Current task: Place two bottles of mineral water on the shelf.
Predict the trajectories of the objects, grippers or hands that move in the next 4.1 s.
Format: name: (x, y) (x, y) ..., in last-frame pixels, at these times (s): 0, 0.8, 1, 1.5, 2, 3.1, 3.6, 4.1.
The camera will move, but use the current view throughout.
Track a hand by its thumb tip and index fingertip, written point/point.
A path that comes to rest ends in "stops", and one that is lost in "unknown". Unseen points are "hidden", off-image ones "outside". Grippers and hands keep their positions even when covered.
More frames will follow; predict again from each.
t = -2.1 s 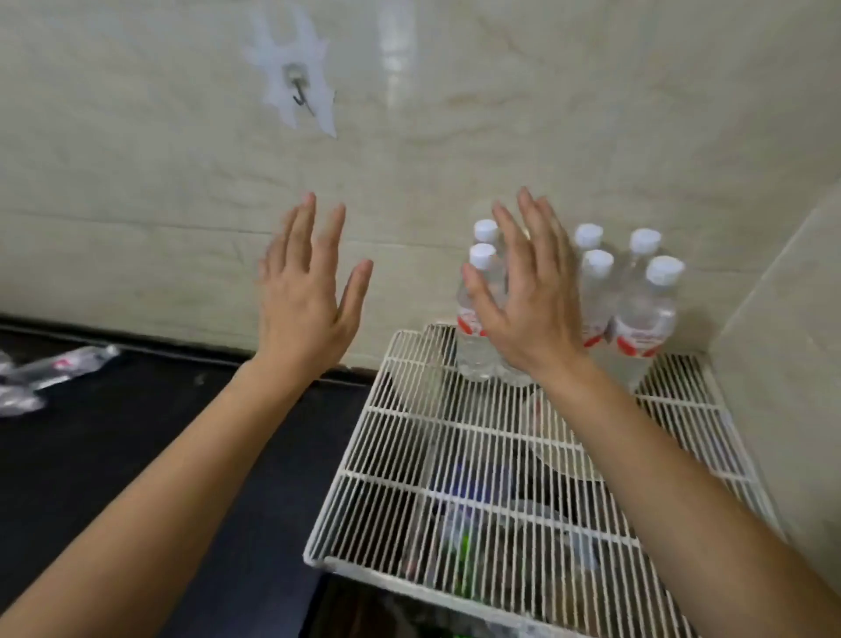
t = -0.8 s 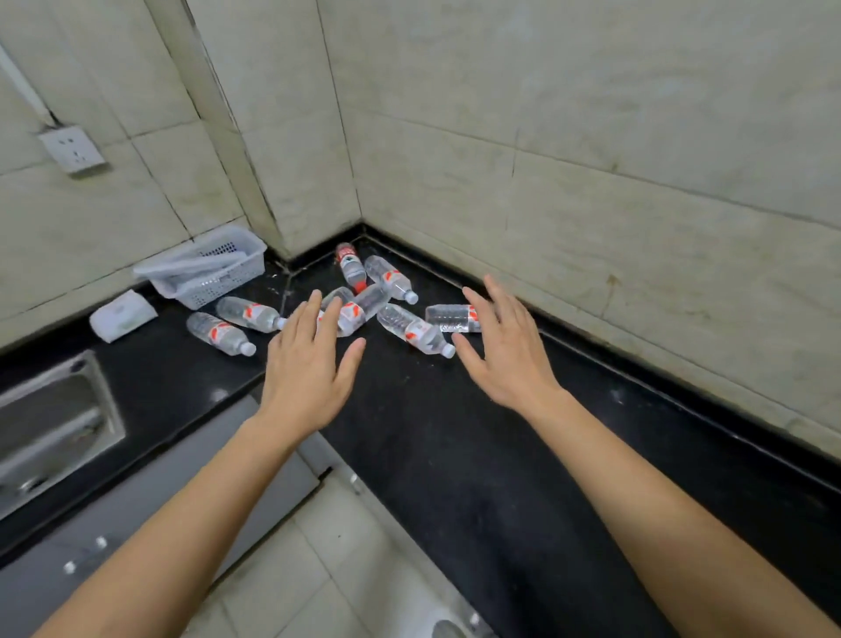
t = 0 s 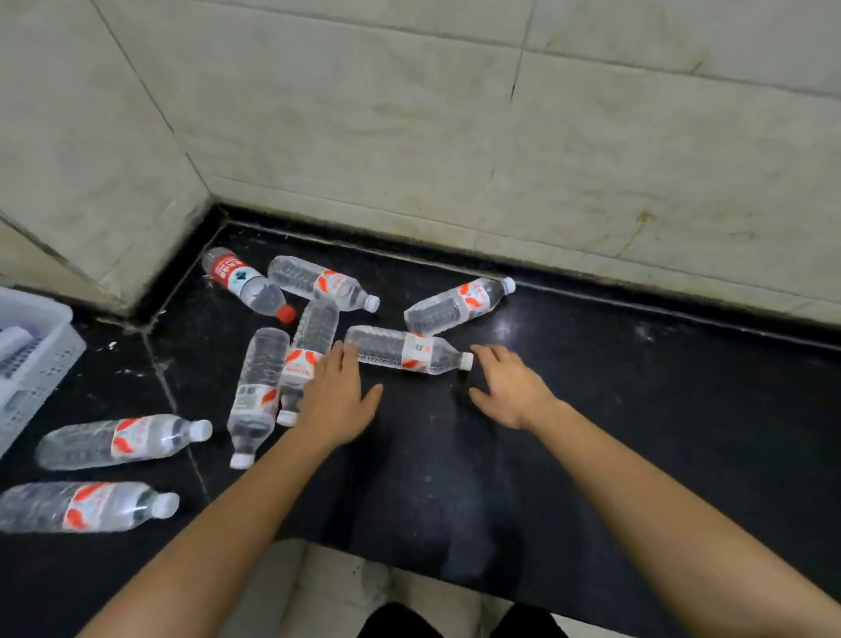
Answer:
white-capped water bottle: (457, 304) (475, 301) (464, 318) (457, 341) (449, 364) (622, 432) outside outside
white-capped water bottle: (406, 351) (482, 401) (500, 413) (540, 375) (538, 381) outside outside hidden
left hand: (378, 383)/(348, 339) (467, 327)/(460, 288) (463, 350)/(443, 307) (457, 377)/(431, 332) (451, 403)/(427, 361) (658, 477)/(614, 398) outside unknown
right hand: (472, 392)/(475, 345) (526, 444)/(533, 418) (547, 458)/(552, 435) (586, 349)/(596, 372) (533, 368)/(563, 339) outside unknown

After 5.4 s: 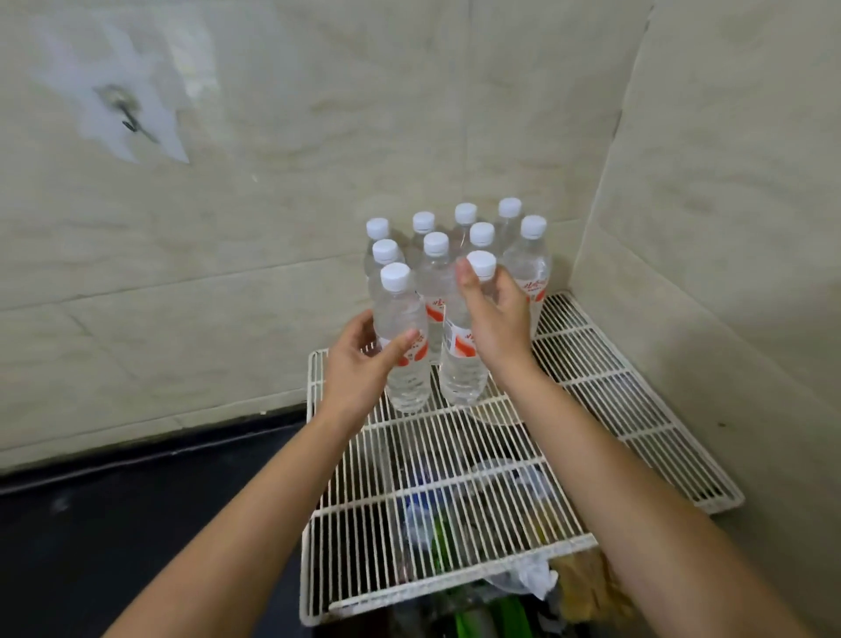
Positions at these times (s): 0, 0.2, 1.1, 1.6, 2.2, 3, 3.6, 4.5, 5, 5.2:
white-capped water bottle: (403, 339) (401, 340) (403, 336) (413, 320) stops
white-capped water bottle: (467, 332) (451, 337) (451, 330) (449, 322) stops
left hand: (413, 332)/(393, 311) (414, 337)/(400, 313) (402, 381)/(377, 353) (251, 466)/(209, 415) outside outside outside outside outside outside
right hand: (458, 260)/(457, 270) (439, 289)/(443, 280) (448, 378)/(466, 338) (336, 432)/(352, 360) outside outside outside outside outside outside

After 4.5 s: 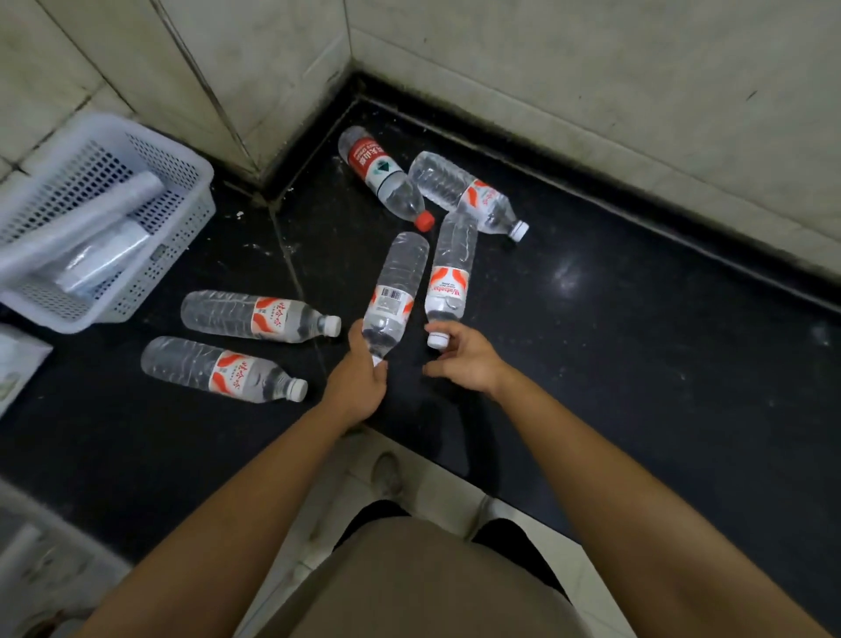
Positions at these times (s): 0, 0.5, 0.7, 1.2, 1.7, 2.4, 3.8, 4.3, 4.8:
white-capped water bottle: (394, 295) (432, 304) (446, 337) (450, 344) (451, 328) (693, 435) hidden hidden hidden
white-capped water bottle: (449, 274) (540, 299) (567, 347) (565, 373) (574, 376) (793, 544) hidden hidden hidden
left hand: (382, 363)/(357, 318) (431, 275)/(413, 262) (461, 287)/(435, 282) (461, 332)/(449, 306) (466, 296)/(461, 285) (815, 380)/(778, 395) unknown
right hand: (423, 374)/(422, 333) (570, 258)/(572, 246) (573, 296)/(573, 288) (565, 364)/(571, 338) (568, 371)/(590, 341) outside unknown

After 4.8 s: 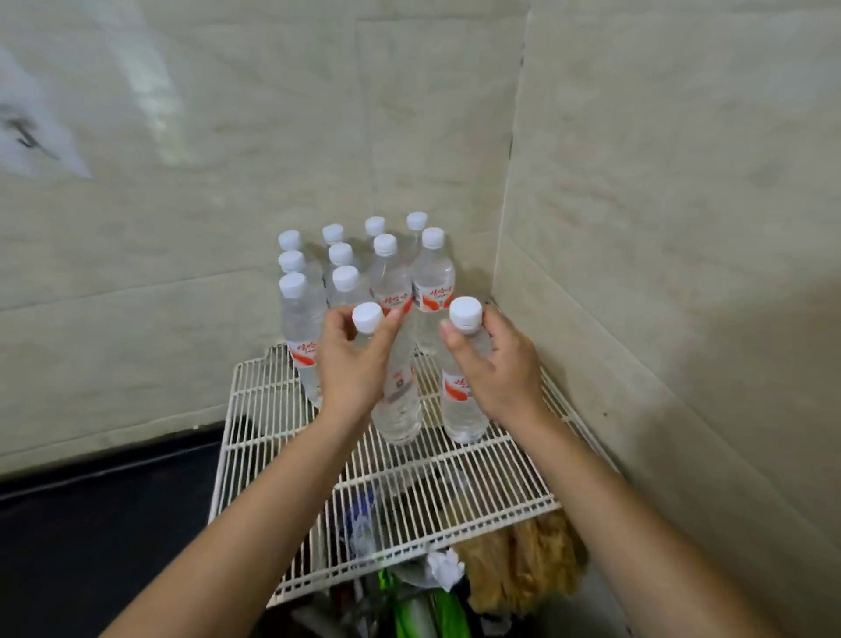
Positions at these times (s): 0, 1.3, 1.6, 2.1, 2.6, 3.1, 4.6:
white-capped water bottle: (389, 375) (402, 328) (401, 333) (400, 329) (395, 336) stops
white-capped water bottle: (464, 372) (463, 329) (441, 322) (444, 322) (439, 328) stops
left hand: (400, 305)/(375, 309) (411, 269)/(398, 253) (404, 282)/(398, 258) (401, 283)/(392, 253) (168, 448)/(128, 405) unknown
right hand: (444, 325)/(463, 332) (462, 273)/(461, 267) (436, 268)/(439, 265) (432, 265)/(450, 246) (284, 388)/(295, 335) outside outside

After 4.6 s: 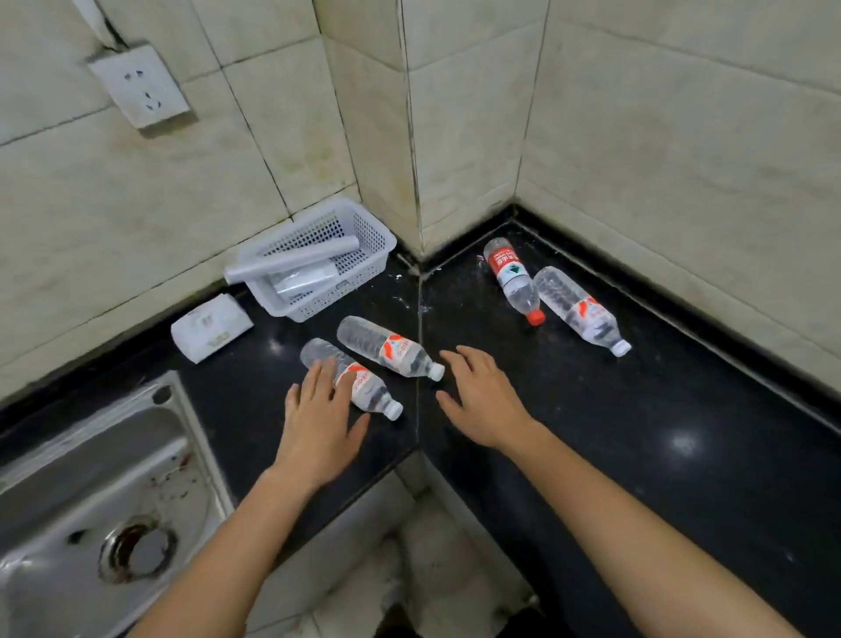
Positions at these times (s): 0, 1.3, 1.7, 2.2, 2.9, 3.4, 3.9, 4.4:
white-capped water bottle: (352, 379) (404, 331) (397, 331) (455, 338) hidden hidden hidden hidden
white-capped water bottle: (389, 349) (478, 328) (482, 331) (535, 365) hidden hidden hidden hidden
left hand: (365, 419)/(348, 374) (422, 308)/(412, 298) (403, 298)/(393, 300) (476, 291)/(477, 300) unknown
right hand: (439, 392)/(446, 348) (478, 311)/(491, 303) (487, 315)/(502, 310) (580, 353)/(580, 356) unknown

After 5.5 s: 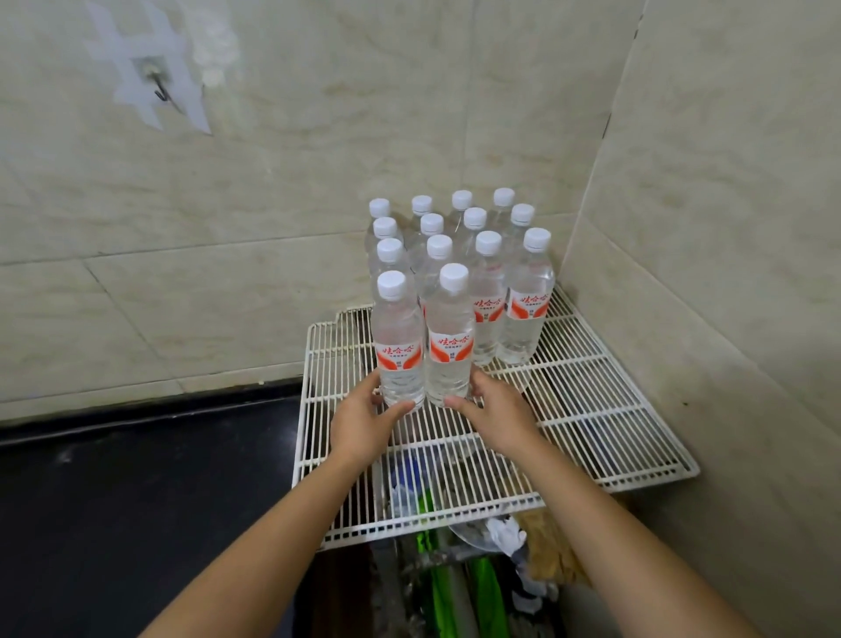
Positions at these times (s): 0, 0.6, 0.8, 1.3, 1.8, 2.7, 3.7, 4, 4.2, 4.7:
left hand: (415, 401)/(399, 371) (413, 395)/(391, 360) (371, 367)/(332, 323) outside unknown
right hand: (443, 396)/(453, 367) (442, 395)/(455, 356) (457, 346)/(486, 305) (122, 441)/(142, 353) outside outside outside outside outside outside

